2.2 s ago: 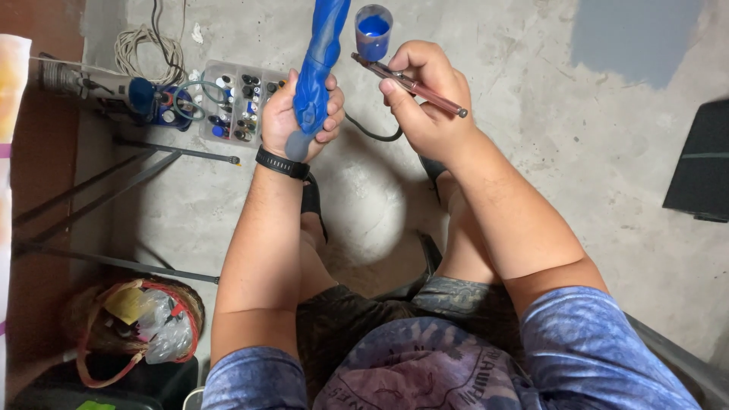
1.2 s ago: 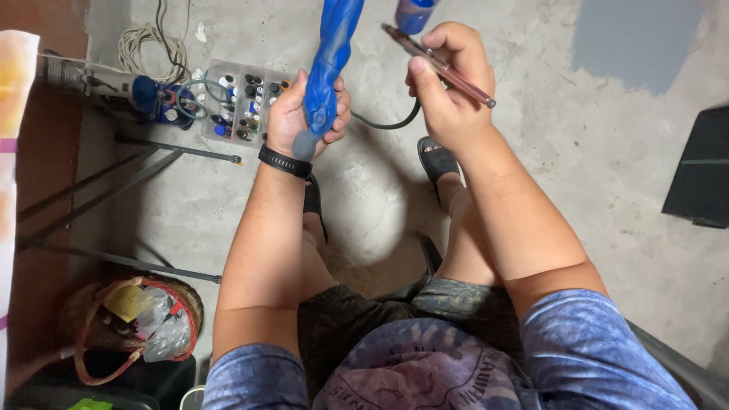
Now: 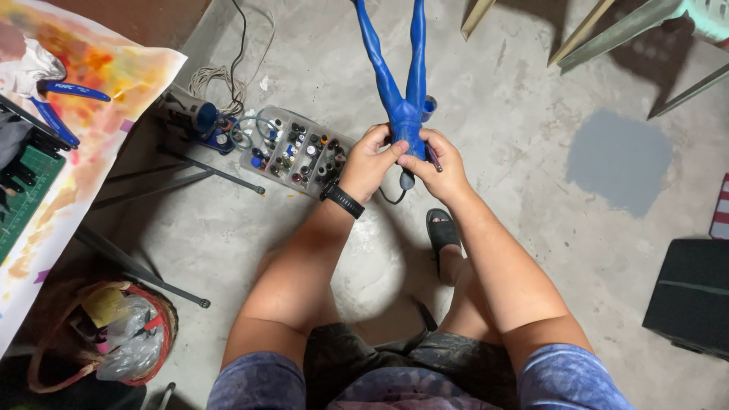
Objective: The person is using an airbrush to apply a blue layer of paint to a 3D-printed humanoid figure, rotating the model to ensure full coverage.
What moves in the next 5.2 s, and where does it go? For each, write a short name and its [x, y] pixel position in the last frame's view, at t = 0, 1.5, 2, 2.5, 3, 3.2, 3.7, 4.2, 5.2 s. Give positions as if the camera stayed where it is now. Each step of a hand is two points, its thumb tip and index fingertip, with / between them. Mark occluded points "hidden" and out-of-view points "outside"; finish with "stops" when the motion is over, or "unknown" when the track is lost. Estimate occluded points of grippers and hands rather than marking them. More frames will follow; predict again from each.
blue humanoid figure: [406, 115] [443, 93] [451, 92] [459, 89] [462, 94] [463, 97] [466, 108] [431, 92] [388, 89]
airbrush with paint cup and hose: [427, 141] [458, 133] [465, 133] [465, 134] [454, 141] [455, 142] [456, 138] [442, 134] [485, 132]
left hand: [405, 143]/[406, 133] [340, 313]/[406, 254] [411, 366]/[421, 382] [456, 206]/[439, 221] [429, 155]/[417, 124] [423, 150]/[419, 128] [417, 143]/[418, 124] [390, 122]/[391, 114] [347, 103]/[331, 80]
right hand: [400, 157]/[406, 140] [435, 134]/[439, 123] [439, 131]/[440, 124] [445, 125]/[441, 120] [439, 128]/[435, 122] [438, 130]/[436, 119] [444, 127]/[439, 117] [428, 133]/[431, 123] [478, 133]/[487, 121]

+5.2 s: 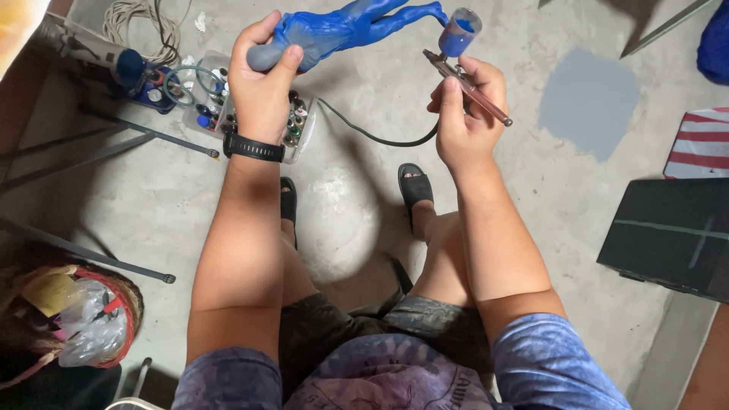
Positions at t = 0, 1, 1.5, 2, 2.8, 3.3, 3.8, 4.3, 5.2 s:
blue humanoid figure: [345, 27] [350, 31] [352, 32] [352, 34] [350, 35] [353, 34] [354, 38] [354, 40] [355, 45]
airbrush with paint cup and hose: [460, 82] [444, 87] [454, 84] [449, 87] [458, 79] [431, 96] [434, 96] stops
left hand: [297, 47]/[273, 16] [300, 52]/[277, 19] [301, 51]/[278, 20] [303, 52]/[280, 21] [302, 52]/[279, 21] [302, 51]/[281, 21] [307, 53]/[286, 23] [308, 54]/[288, 25] [319, 63]/[298, 28]
right hand: [453, 82]/[463, 68] [435, 87]/[447, 77] [445, 81]/[456, 72] [441, 86]/[452, 76] [447, 78]/[459, 69] [422, 98]/[434, 88] [425, 100]/[439, 89] [429, 92]/[441, 83] [428, 93]/[438, 84]

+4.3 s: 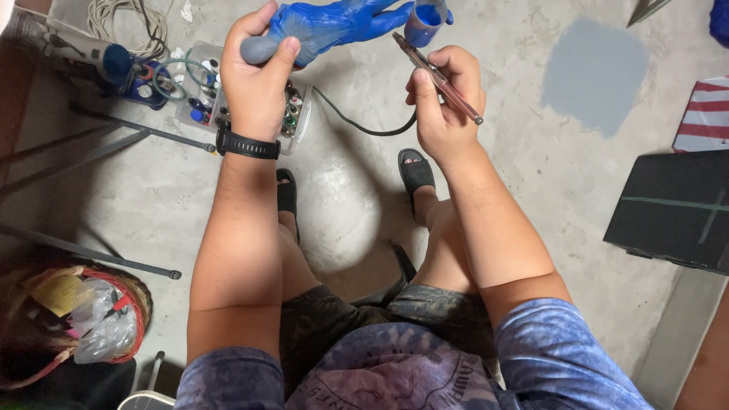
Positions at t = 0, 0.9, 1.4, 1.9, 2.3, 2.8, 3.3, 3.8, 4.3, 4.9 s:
airbrush with paint cup and hose: [432, 72] [429, 73] [452, 59] [473, 49] [435, 70] [463, 55] [446, 58] [430, 67] [439, 63] [468, 49]
left hand: [293, 39]/[271, 9] [306, 48]/[281, 11] [309, 51]/[286, 13] [307, 51]/[283, 13] [302, 49]/[279, 12] [292, 43]/[273, 13] [292, 41]/[276, 18] [293, 40]/[278, 19] [293, 40]/[279, 20] [283, 38]/[275, 23]
right hand: [422, 73]/[434, 63] [420, 75]/[432, 65] [441, 58]/[455, 48] [463, 47]/[476, 36] [424, 70]/[437, 61] [452, 52]/[464, 42] [435, 58]/[446, 49] [420, 67]/[432, 57] [429, 62]/[441, 51] [458, 47]/[470, 36]

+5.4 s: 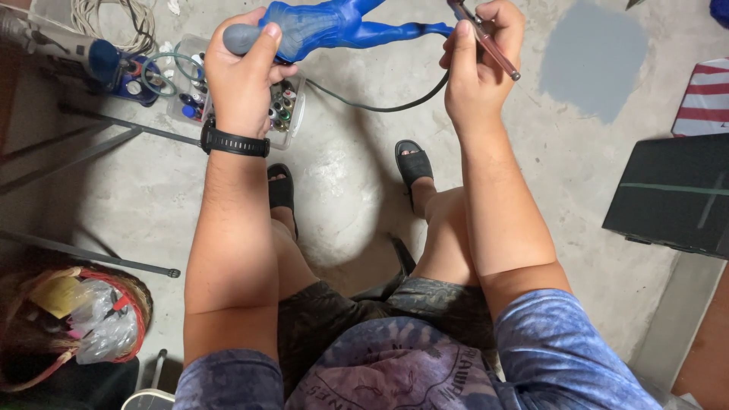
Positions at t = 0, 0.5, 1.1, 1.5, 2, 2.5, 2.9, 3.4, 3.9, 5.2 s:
blue humanoid figure: [337, 24] [340, 24] [333, 27] [337, 29] [336, 29] [336, 29] [333, 27] [331, 25] [332, 26] [316, 4]
airbrush with paint cup and hose: [478, 30] [482, 29] [504, 39] [506, 36] [496, 40] [490, 39] [497, 37] [482, 38] [497, 35] [458, 52]
left hand: [272, 28]/[263, 12] [274, 31]/[263, 12] [266, 32]/[257, 19] [268, 33]/[261, 18] [269, 33]/[261, 18] [269, 33]/[261, 18] [264, 30]/[257, 23] [262, 30]/[258, 26] [263, 30]/[259, 25] [248, 24]/[235, 4]
right hand: [467, 25]/[477, 18] [470, 25]/[480, 11] [493, 30]/[507, 16] [491, 29]/[505, 20] [479, 32]/[492, 22] [474, 32]/[488, 23] [481, 28]/[494, 21] [470, 31]/[483, 23] [484, 25]/[496, 14] [442, 48]/[456, 41]

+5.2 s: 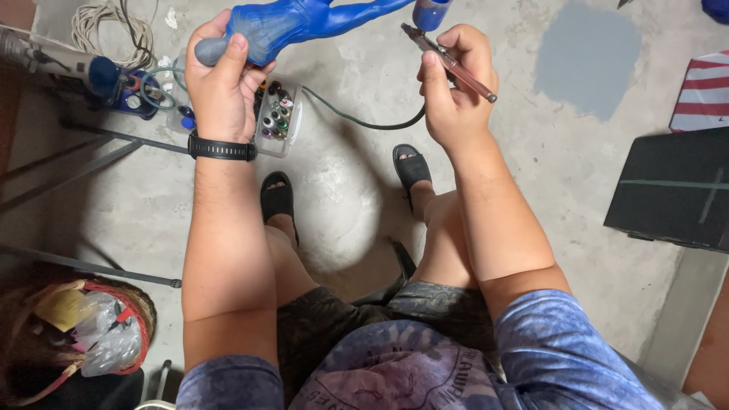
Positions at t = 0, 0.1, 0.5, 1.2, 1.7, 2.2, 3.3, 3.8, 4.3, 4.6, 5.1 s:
blue humanoid figure: [305, 16] [305, 16] [305, 17] [304, 16] [311, 18] [316, 19] [256, 70] [269, 59] [284, 46] [295, 36] [300, 49]
airbrush with paint cup and hose: [444, 58] [441, 60] [439, 57] [469, 42] [422, 67] [398, 79] [431, 56] [434, 58] [428, 68] [426, 75] [420, 86]
left hand: [240, 37]/[227, 19] [240, 38]/[227, 19] [239, 37]/[229, 20] [237, 37]/[228, 20] [244, 35]/[233, 20] [251, 36]/[239, 21] [222, 41]/[223, 39] unknown
right hand: [429, 54]/[442, 48] [426, 57]/[440, 49] [423, 55]/[437, 48] [457, 39]/[469, 29] [409, 65]/[421, 56] [385, 79]/[397, 68] [425, 56]/[429, 42] [425, 59]/[428, 44] [420, 67]/[424, 51] [414, 74]/[420, 57] [405, 83]/[410, 67]

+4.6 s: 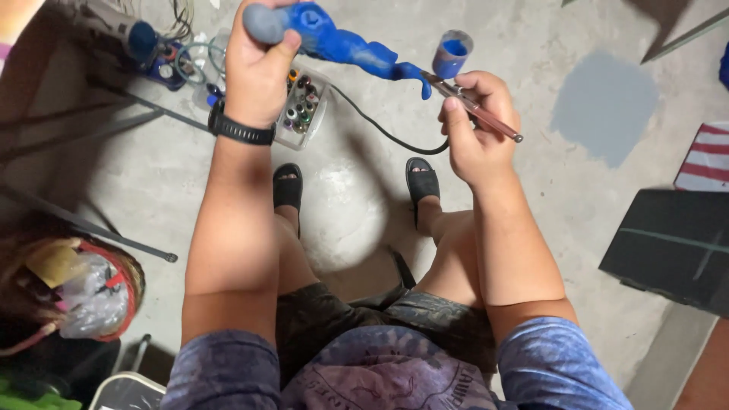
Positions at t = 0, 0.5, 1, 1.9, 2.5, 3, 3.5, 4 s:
blue humanoid figure: [342, 47] [349, 60] [356, 67] [356, 69] [355, 69] [353, 69] [338, 68] [345, 74]
airbrush with paint cup and hose: [462, 100] [456, 110] [436, 113] [430, 111] [424, 115] [416, 118] [428, 107] [426, 112]
left hand: [294, 30]/[283, 11] [304, 54]/[300, 31] [314, 60]/[310, 40] [315, 63]/[312, 42] [314, 62]/[311, 41] [314, 59]/[308, 36] [290, 36]/[280, 13] [306, 43]/[300, 21]
right hand: [451, 98]/[459, 83] [442, 105]/[449, 91] [423, 112]/[434, 103] [419, 111]/[428, 101] [413, 115]/[422, 105] [406, 117]/[415, 104] [418, 106]/[424, 89] [412, 110]/[422, 102]

